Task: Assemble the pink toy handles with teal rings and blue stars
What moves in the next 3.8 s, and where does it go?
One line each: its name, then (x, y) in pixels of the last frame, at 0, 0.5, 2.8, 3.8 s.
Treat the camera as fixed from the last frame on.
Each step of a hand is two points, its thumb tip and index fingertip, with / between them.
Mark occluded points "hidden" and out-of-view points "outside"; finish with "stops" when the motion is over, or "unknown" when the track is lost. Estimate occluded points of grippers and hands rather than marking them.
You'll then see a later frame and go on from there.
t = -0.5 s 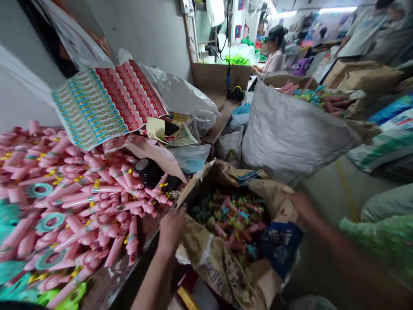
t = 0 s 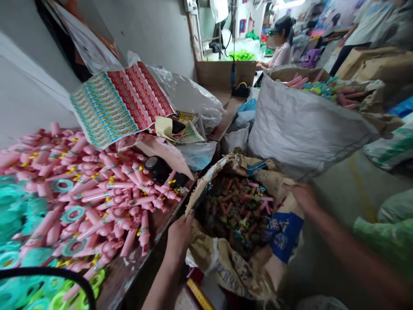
brown paper sack of assembled toys: (242, 226) (237, 237) hidden hidden
left hand: (192, 216)/(194, 226) (189, 241)/(191, 249) unknown

